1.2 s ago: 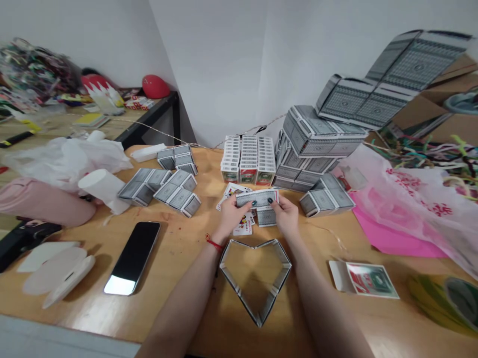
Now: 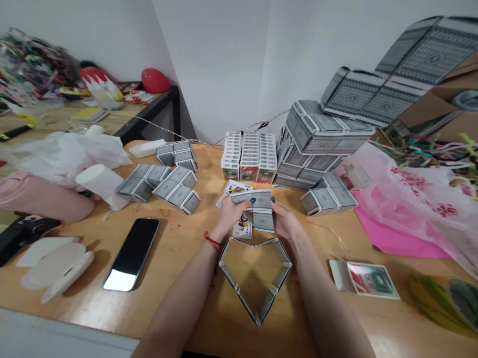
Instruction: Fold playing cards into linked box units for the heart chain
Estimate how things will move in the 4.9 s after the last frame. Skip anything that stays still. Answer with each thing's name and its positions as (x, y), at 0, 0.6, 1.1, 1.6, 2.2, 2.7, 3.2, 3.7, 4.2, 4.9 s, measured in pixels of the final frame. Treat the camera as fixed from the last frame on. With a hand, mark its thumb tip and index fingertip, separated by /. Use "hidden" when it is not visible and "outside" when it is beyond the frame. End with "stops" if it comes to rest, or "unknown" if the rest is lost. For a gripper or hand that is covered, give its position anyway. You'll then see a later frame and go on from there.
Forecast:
folded grey-backed playing card unit: (257, 206) (257, 207) (261, 209) (262, 210) (256, 204) (252, 204) (254, 208) (252, 208) (254, 215) (248, 229)
black-suit face playing card: (238, 188) (238, 188) (238, 188) (238, 188) (238, 188) (238, 188) (238, 188) (238, 188) (238, 188) (244, 199)
left hand: (253, 201)/(250, 196) (254, 203)/(253, 200) (257, 203)/(257, 197) (259, 207)/(258, 208) (252, 200)/(252, 200) (249, 199)/(248, 195) (248, 200)/(249, 194) (245, 200)/(244, 192) (242, 203)/(246, 197) (252, 204)/(254, 207)
right hand: (269, 203)/(259, 203) (264, 203)/(260, 201) (275, 194)/(262, 192) (274, 196)/(272, 207) (265, 200)/(260, 205) (264, 200)/(259, 203) (265, 203)/(260, 198) (265, 204)/(260, 200) (265, 210)/(263, 207) (260, 214)/(255, 216)

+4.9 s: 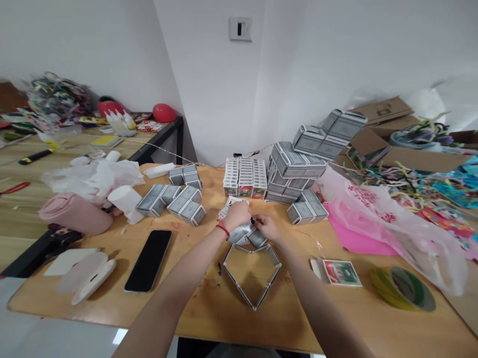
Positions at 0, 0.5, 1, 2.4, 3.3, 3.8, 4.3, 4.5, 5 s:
folded grey-backed playing card unit: (246, 235) (245, 239) (245, 239) (240, 210) (235, 205) stops
black-suit face playing card: (242, 210) (245, 216) (248, 216) (257, 212) (263, 217) (265, 216) (265, 216) (266, 215) (261, 220)
left hand: (249, 215)/(250, 217) (244, 212)/(242, 214) (245, 224)/(245, 223) (229, 213)/(226, 209) (225, 211)/(221, 208) stops
right hand: (255, 223)/(251, 225) (253, 227)/(247, 227) (252, 224)/(247, 223) (261, 219)/(262, 222) (272, 221)/(272, 221) (273, 221)/(273, 220) (273, 221)/(272, 218) (275, 220)/(273, 218) (271, 221)/(268, 219)

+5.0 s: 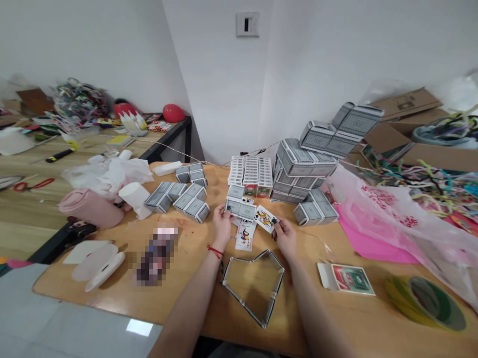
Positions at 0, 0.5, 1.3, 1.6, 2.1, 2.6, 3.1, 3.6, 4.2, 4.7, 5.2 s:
left hand: (230, 210)/(226, 207) (230, 210)/(226, 207) (231, 210)/(228, 207) (230, 209)/(226, 207) (230, 209)/(226, 206) (229, 209)/(225, 206) (229, 208)/(225, 206) (235, 210)/(230, 207) (243, 215)/(239, 210) stops

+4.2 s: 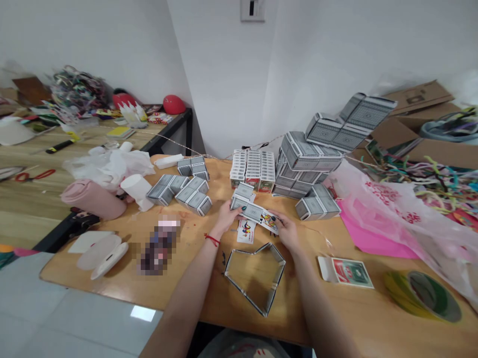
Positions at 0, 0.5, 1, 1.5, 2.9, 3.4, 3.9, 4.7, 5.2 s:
black-suit face playing card: (269, 221) (268, 219) (272, 215) (272, 214) (271, 214) (274, 213) (273, 214) (273, 210) (270, 212)
right hand: (274, 219)/(268, 212) (273, 217)/(268, 211) (274, 216)/(277, 205) (271, 215)/(271, 217) (266, 215)/(266, 227) (272, 216)/(272, 215) (273, 216)/(273, 216) (284, 215)/(281, 211) (273, 210)/(278, 198)

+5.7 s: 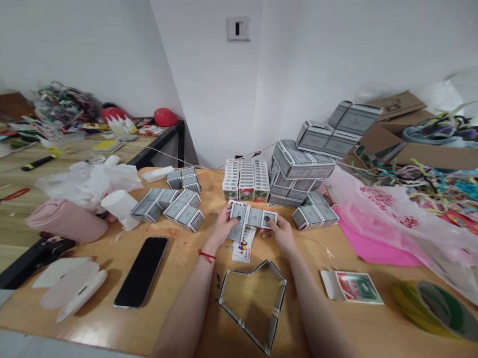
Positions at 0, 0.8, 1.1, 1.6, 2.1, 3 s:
left hand: (240, 219)/(235, 205) (245, 223)/(239, 214) (244, 221)/(239, 214) (243, 222)/(241, 213) stops

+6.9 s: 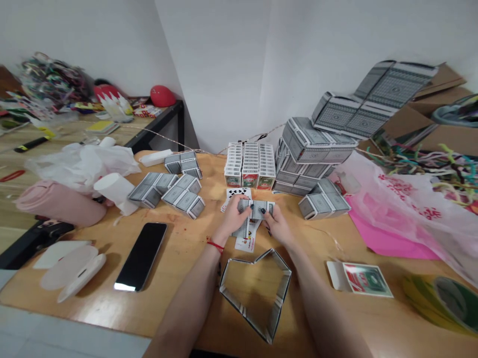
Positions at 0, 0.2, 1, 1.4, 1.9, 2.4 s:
folded grey-backed playing card unit: (246, 214) (247, 214) (250, 209) (255, 205) (251, 203) (250, 206)
black-suit face playing card: (267, 210) (267, 209) (268, 205) (277, 204) (272, 203) (266, 207)

